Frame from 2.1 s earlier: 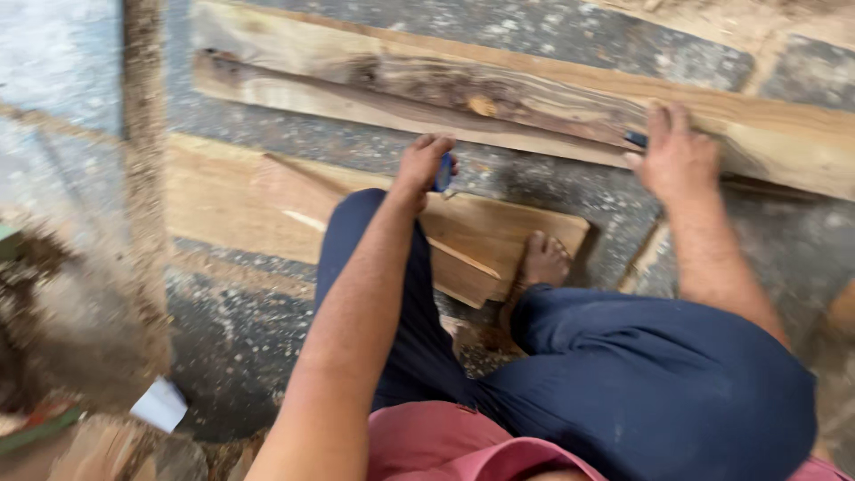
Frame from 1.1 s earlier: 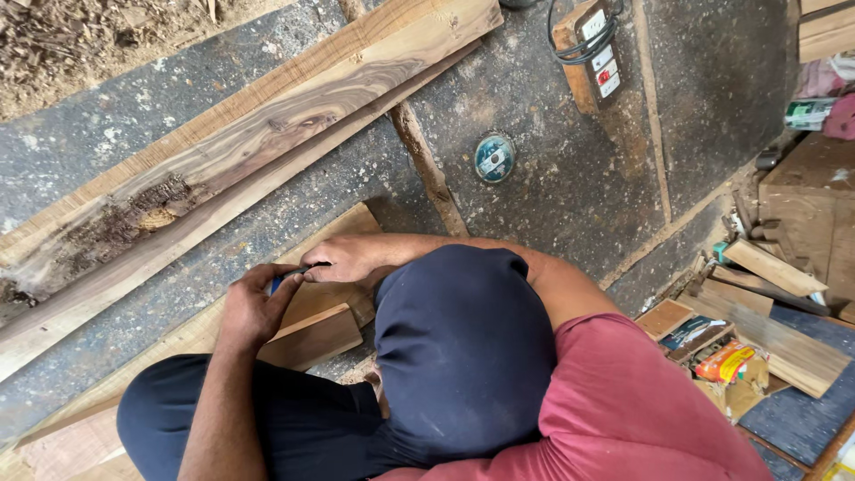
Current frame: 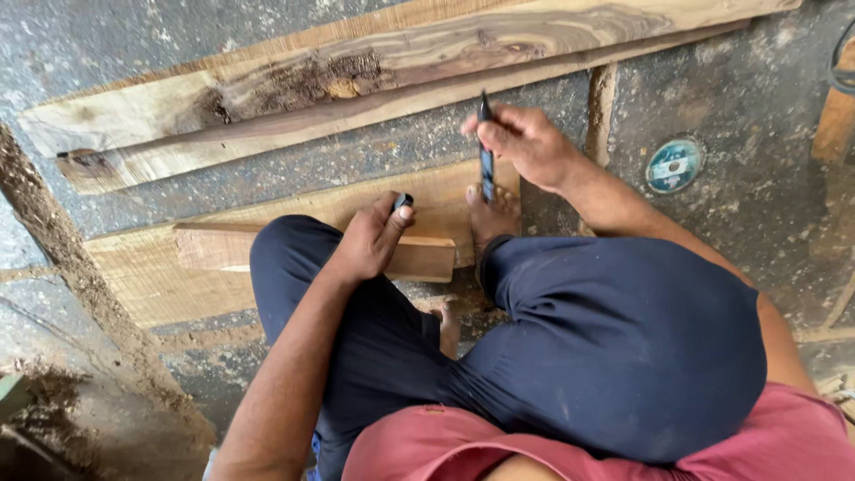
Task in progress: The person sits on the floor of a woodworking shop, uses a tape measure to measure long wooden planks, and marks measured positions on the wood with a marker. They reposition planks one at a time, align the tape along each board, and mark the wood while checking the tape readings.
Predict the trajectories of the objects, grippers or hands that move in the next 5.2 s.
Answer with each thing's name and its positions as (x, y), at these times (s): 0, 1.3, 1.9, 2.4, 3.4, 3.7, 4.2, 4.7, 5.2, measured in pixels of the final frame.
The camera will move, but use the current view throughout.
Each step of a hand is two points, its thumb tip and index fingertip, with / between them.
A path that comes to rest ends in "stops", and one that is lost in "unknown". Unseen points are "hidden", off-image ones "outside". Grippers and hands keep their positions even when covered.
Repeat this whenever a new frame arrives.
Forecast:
blue tape measure: hidden hidden (457, 160) (517, 169) (609, 30) (636, 6) (633, 15) (622, 12) (589, 23)
black marker with red band: (486, 147) (460, 145) (469, 141) (517, 155) (612, 11) outside (611, 12) (604, 7) (579, 9)
left hand: (408, 209)/(406, 214) (459, 196)/(457, 207) (431, 134)/(424, 114) (259, 145)/(253, 128) (169, 79)/(197, 93) (194, 58)/(231, 95) (431, 113)/(400, 48) (426, 87)/(407, 33) (429, 92)/(425, 21)
right hand: (484, 138)/(473, 141) (469, 130)/(457, 148) (454, 183)/(456, 139) (517, 185)/(516, 167) (568, 5)/(585, 20) outside/(602, 3) (601, 25)/(604, 5) (598, 19)/outside (574, 22)/outside

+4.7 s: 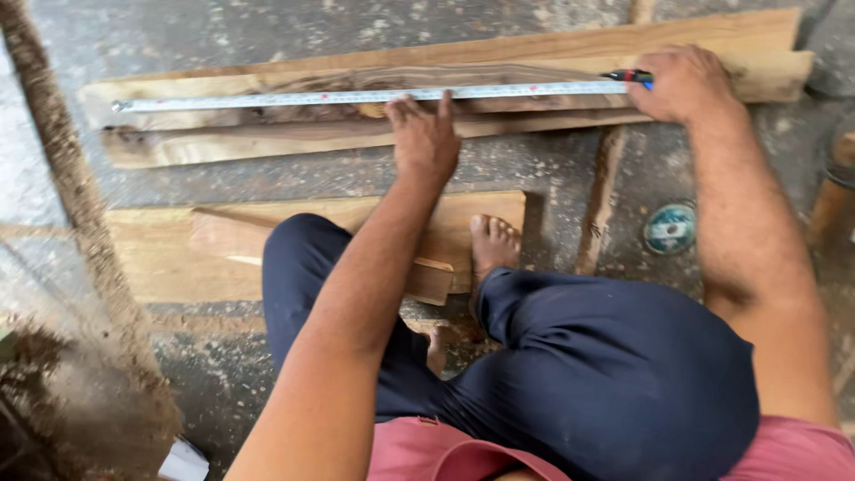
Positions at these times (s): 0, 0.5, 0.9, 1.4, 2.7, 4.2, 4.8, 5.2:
blue tape measure: (644, 83) (613, 88) (554, 102) (502, 105) (482, 113) (501, 136) (349, 186) (293, 130)
black marker with red band: (628, 76) (605, 74) (553, 73) (603, 69) (487, 115) (525, 120) (620, 91) (611, 99)
knotty dark-grained plank: (441, 91) (441, 91) (441, 91) (441, 91) (441, 91) (441, 91) (396, 97) (386, 91)
left hand: (457, 122)/(447, 72) (458, 127)/(465, 65) (461, 140)/(464, 60) (462, 112)/(474, 53) (460, 111)/(477, 72) (363, 172)/(372, 159) (334, 190)/(328, 181) (306, 134)/(289, 140)
right hand: (621, 85)/(632, 66) (599, 85)/(614, 66) (548, 86)/(566, 73) (596, 81)/(604, 45) (465, 143)/(479, 82) (510, 146)/(499, 117) (598, 120)/(619, 36) (612, 154)/(586, 86)

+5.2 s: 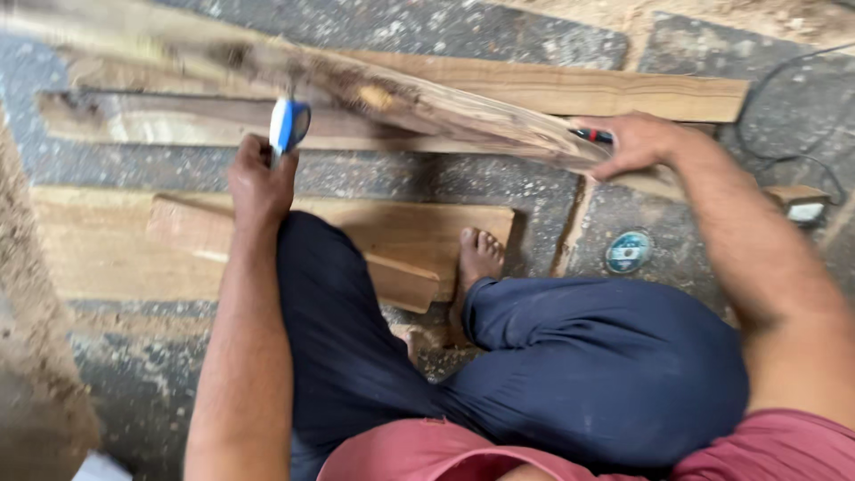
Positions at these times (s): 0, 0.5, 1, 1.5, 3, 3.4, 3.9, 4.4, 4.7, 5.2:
blue tape measure: (289, 126) (281, 136) (297, 122) hidden (208, 223) (217, 219) (215, 220) (210, 222) (216, 219) (217, 220)
black marker with red band: (593, 135) (597, 94) (601, 49) outside (516, 142) (522, 161) (524, 139) (554, 160) (565, 159) (546, 182)
knotty dark-grained plank: (387, 96) (389, 120) (379, 130) outside hidden hidden hidden hidden hidden hidden
narrow two-tone plank: (361, 131) (361, 131) (361, 131) (361, 131) (411, 130) (394, 148) (393, 117) (372, 144) (375, 139) (360, 152)
left hand: (303, 131)/(283, 136) (292, 121)/(307, 123) (317, 110)/(327, 107) unknown
right hand: (591, 185)/(571, 119) (557, 217)/(531, 250) (538, 266)/(524, 237) (575, 27)/outside (522, 151)/(531, 98) (522, 184)/(542, 142) (516, 150)/(532, 107) (545, 196)/(554, 137) (562, 188)/(570, 152) (547, 186)/(560, 164)

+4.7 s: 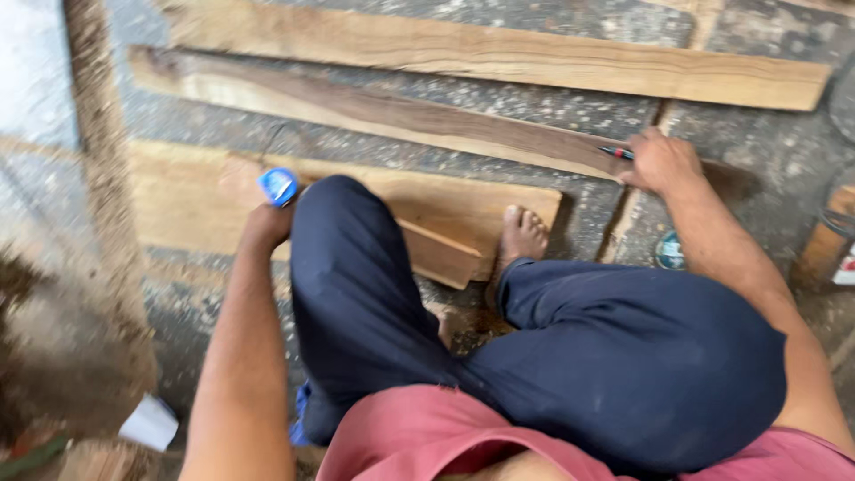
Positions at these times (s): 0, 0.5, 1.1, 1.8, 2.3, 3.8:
blue tape measure: (278, 187) (280, 186) (279, 187) (279, 188) (279, 189) (519, 254)
black marker with red band: (619, 152) (598, 174) (566, 166) (562, 175) (620, 166) (499, 233)
narrow two-tone plank: (427, 123) (414, 135) (401, 133) (399, 148) (454, 138) (424, 146)
left hand: (317, 181)/(300, 197) (306, 180)/(295, 208) (314, 185)/(301, 209) (312, 180)/(297, 214) (311, 187)/(301, 214) (447, 226)/(435, 227)
right hand: (614, 182)/(625, 145) (598, 178)/(614, 156) (568, 175)/(580, 149) (551, 184)/(570, 134) (601, 175)/(636, 132) (502, 245)/(498, 235)

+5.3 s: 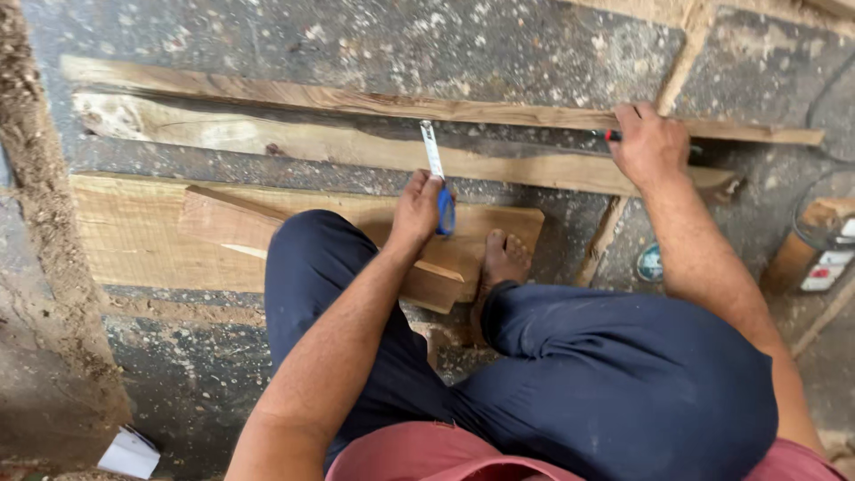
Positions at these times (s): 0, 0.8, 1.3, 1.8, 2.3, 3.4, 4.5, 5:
blue tape measure: (444, 210) (435, 211) (441, 214) (437, 222) (443, 212) (230, 162) (403, 185) (301, 150)
black marker with red band: (611, 135) (590, 170) (540, 178) (470, 153) (489, 134) (537, 150) (533, 186) (704, 168)
long tan plank: (434, 108) (439, 129) (447, 130) (481, 135) (454, 130) (497, 135) (494, 112) (494, 112)
left hand: (445, 159)/(454, 169) (444, 161)/(452, 166) (452, 196)/(452, 202) (449, 209)/(447, 216) (448, 208)/(442, 207) (242, 161)/(233, 164) (393, 184)/(388, 177) (257, 136)/(253, 133)
right hand: (604, 142)/(616, 101) (595, 178)/(605, 142) (543, 176)/(555, 146) (497, 145)/(479, 119) (493, 161)/(496, 123) (563, 141)/(566, 127) (521, 175)/(512, 184) (714, 137)/(696, 143)

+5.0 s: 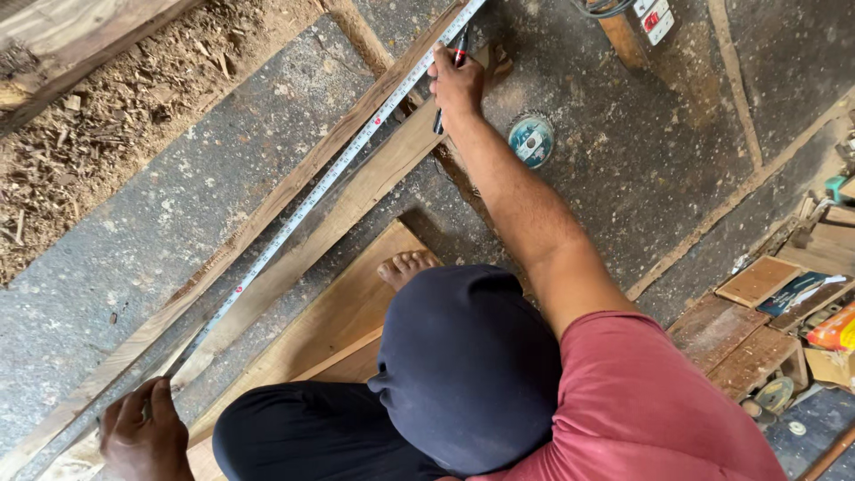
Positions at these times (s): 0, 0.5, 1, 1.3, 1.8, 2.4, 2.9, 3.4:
blue tape measure: (158, 390) (153, 353) (145, 333) (257, 332) (373, 279) (370, 292) (377, 277) (371, 279)
black marker with red band: (458, 60) (462, 43) (370, 200) (377, 147) (298, 166) (279, 127) (273, 165) (87, 201)
long tan plank: (261, 224) (261, 224) (261, 224) (261, 224) (214, 246) (200, 238) (184, 261) (81, 319)
left hand: (159, 384)/(157, 383) (155, 348)/(150, 351) (152, 318)/(145, 323) (264, 321)/(255, 323) (376, 279)/(371, 275) (375, 282)/(369, 282) (379, 277)/(373, 269) (374, 275)/(367, 270)
right hand: (435, 37)/(432, 52) (438, 21)/(438, 31) (361, 200)/(357, 193) (349, 159)/(348, 152) (305, 185)/(263, 153) (292, 147)/(281, 125) (287, 185)/(275, 158) (82, 217)/(88, 207)

